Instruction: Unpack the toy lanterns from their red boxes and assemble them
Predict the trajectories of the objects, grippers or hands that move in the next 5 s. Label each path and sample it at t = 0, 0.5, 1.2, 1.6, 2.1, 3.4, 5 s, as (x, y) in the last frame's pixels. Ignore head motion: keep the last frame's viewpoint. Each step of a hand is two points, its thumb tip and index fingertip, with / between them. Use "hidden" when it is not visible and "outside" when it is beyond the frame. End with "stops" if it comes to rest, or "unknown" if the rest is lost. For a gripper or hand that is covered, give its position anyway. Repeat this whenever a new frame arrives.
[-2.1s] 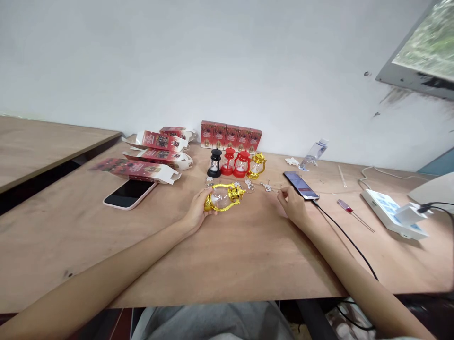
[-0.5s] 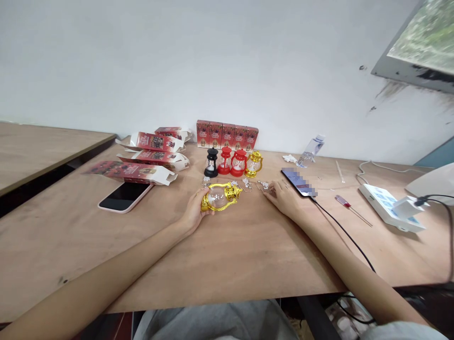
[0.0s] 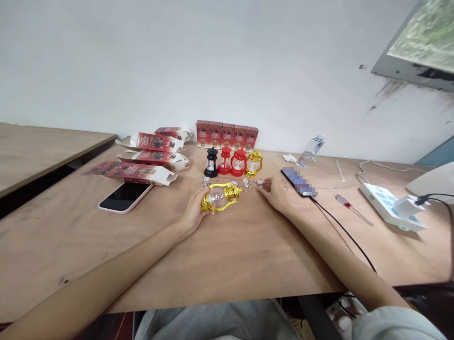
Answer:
gold toy lantern: (220, 196) (220, 197) (220, 196) (220, 197) (220, 197) (220, 210) (221, 212)
left hand: (212, 188)/(213, 192) (212, 188)/(213, 193) (211, 188)/(212, 192) (211, 188)/(212, 193) (211, 188)/(212, 193) (224, 214)/(231, 203) (224, 215)/(231, 204)
right hand: (258, 188)/(264, 184) (254, 188)/(261, 181) (256, 185)/(263, 182) (262, 184)/(267, 178) (274, 184)/(276, 179) (237, 213)/(231, 216) (236, 212)/(232, 212)

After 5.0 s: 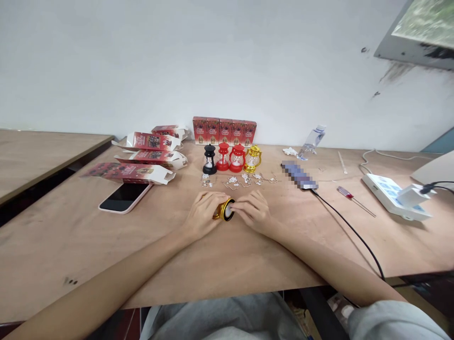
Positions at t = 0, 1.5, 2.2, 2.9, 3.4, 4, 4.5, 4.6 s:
small white battery cover: (229, 211) (270, 176) stops
silver button batteries: hidden (230, 212) (229, 210) hidden hidden hidden (242, 232) (242, 232)
right hand: (235, 208)/(230, 208) (277, 166)/(275, 171) (241, 199)/(240, 200) (231, 213)/(232, 215) (232, 211)/(232, 214) (234, 211)/(230, 215) (240, 206)/(238, 207) (240, 206)/(239, 207)

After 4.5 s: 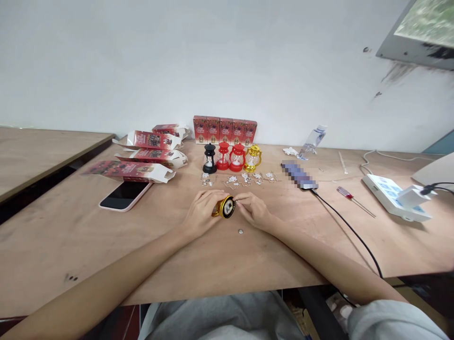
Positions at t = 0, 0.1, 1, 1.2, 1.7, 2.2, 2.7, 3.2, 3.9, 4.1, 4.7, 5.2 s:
gold toy lantern: (221, 206) (221, 205) (214, 196) stops
silver button batteries: (240, 230) (240, 230) (240, 230) (240, 230) (240, 230) (240, 230) (240, 230) (250, 216) (249, 216) (250, 217) hidden hidden
left hand: (224, 210)/(229, 197) (223, 209)/(227, 196) (225, 205)/(234, 205) (218, 201)/(229, 197) (208, 200)/(219, 187) stops
right hand: (240, 205)/(237, 206) (240, 205)/(239, 207) (230, 233)/(237, 230) (230, 228)/(237, 221) (218, 214)/(224, 210) (229, 213)/(234, 212) (261, 236)/(253, 214) (251, 223)/(245, 218) (253, 218)/(251, 220) (252, 217)/(252, 219) (263, 214)/(261, 219) (264, 214)/(261, 217)

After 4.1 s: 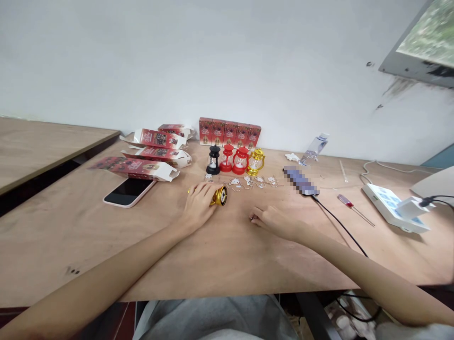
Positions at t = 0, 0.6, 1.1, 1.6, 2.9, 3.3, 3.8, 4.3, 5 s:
gold toy lantern: (215, 195) (215, 195) (215, 195) (215, 195) (282, 153) (270, 159) stops
left hand: (211, 199)/(222, 189) (213, 199)/(222, 189) (213, 199)/(222, 189) (213, 199)/(222, 189) (284, 169)/(284, 174) (279, 175)/(277, 177) (281, 172)/(284, 175) (230, 208)/(238, 198) (219, 203)/(227, 197)
right hand: (254, 220)/(253, 221) (264, 217)/(262, 222) (265, 217)/(262, 221) (266, 217)/(262, 220) (280, 176)/(276, 175) (279, 181)/(275, 180) (287, 175)/(285, 172) (259, 130)/(256, 123) (200, 130)/(202, 120)

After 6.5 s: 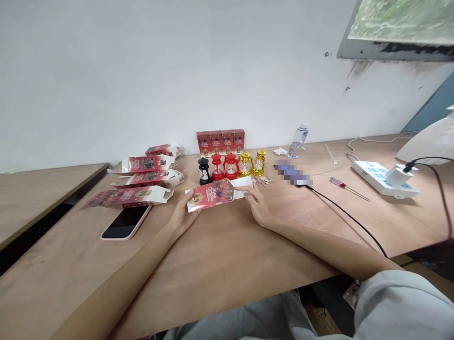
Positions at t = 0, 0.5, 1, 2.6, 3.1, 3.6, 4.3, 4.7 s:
red lantern box: (212, 195) (215, 200) (217, 193) (221, 161) (217, 161) (217, 163) (216, 173) (216, 175)
left hand: (196, 190)/(199, 190) (201, 195)/(201, 191) (205, 201)/(201, 184) (234, 184)/(235, 132) (229, 183)/(230, 140) (228, 185)/(230, 147) (221, 192)/(228, 159) (218, 192)/(226, 162)
right hand: (246, 193)/(235, 193) (235, 199)/(235, 202) (246, 186)/(246, 189) (238, 159)/(232, 156) (233, 166)/(225, 154) (235, 168)/(226, 154) (223, 186)/(222, 171) (221, 191)/(229, 177)

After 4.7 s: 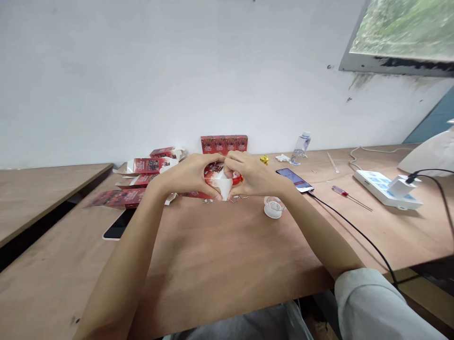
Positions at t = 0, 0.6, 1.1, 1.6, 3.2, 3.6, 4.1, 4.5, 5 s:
red lantern box: (220, 178) (209, 154) (212, 154) (206, 144) (157, 157) (155, 162) (152, 171) stops
white toy lantern: (274, 206) (274, 206) (274, 206) (274, 206) (274, 206) (276, 201) (266, 209) (242, 205) (223, 168)
left hand: (222, 196)/(230, 166) (221, 175)/(216, 140) (222, 176)/(217, 138) (222, 167)/(215, 129) (162, 164)/(160, 150) unknown
right hand: (224, 195)/(232, 181) (235, 172)/(218, 169) (227, 172)/(226, 164) (222, 162)/(216, 143) (261, 185)/(257, 169) (267, 197)/(261, 185) (256, 203)/(248, 194) (240, 195)/(228, 190) (227, 171)/(230, 168)

